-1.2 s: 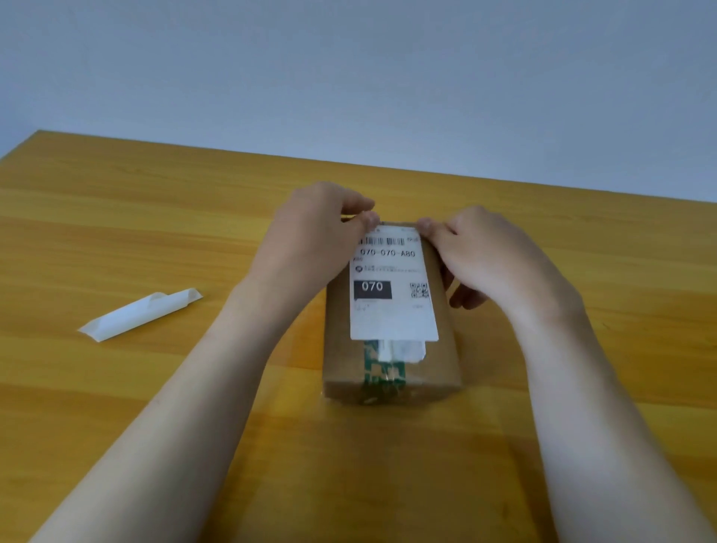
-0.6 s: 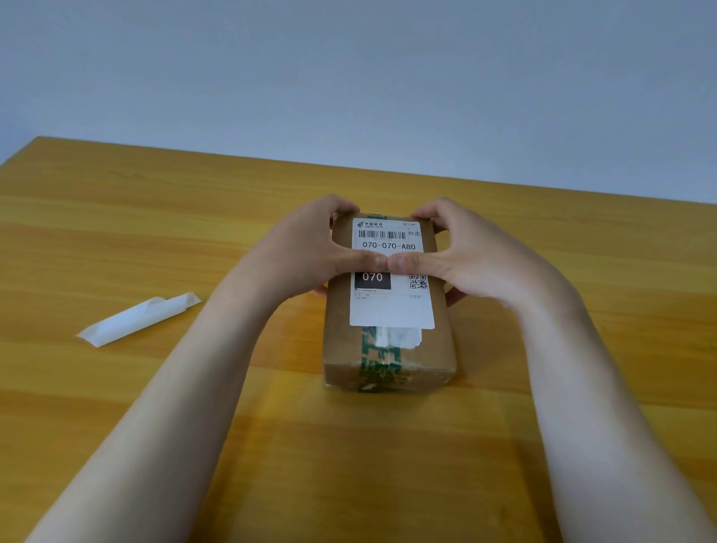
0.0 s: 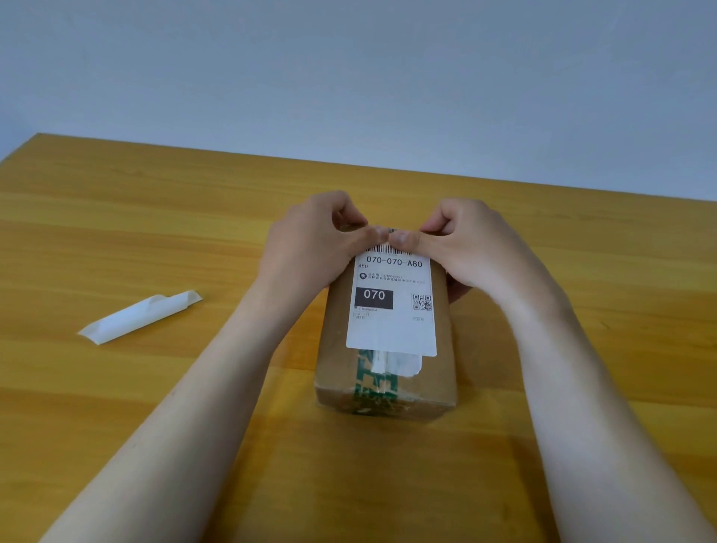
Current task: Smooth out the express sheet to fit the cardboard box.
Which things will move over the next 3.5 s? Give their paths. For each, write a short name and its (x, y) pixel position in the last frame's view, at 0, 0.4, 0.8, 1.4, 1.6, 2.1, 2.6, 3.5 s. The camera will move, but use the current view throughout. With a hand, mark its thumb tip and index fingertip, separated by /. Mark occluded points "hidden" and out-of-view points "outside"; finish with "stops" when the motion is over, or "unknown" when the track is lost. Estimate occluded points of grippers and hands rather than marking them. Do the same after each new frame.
left hand: (383, 227)/(360, 231) (373, 211)/(373, 222) (386, 261)/(398, 244) (388, 348)/(392, 236) (387, 352)/(380, 228) (396, 282)/(391, 268) (394, 312)/(398, 254) (368, 350)/(371, 225)
right hand: (389, 235)/(427, 242) (398, 220)/(412, 236) (395, 268)/(392, 249) (394, 346)/(401, 231) (393, 352)/(413, 225) (397, 276)/(399, 267) (388, 312)/(395, 254) (406, 360)/(418, 232)

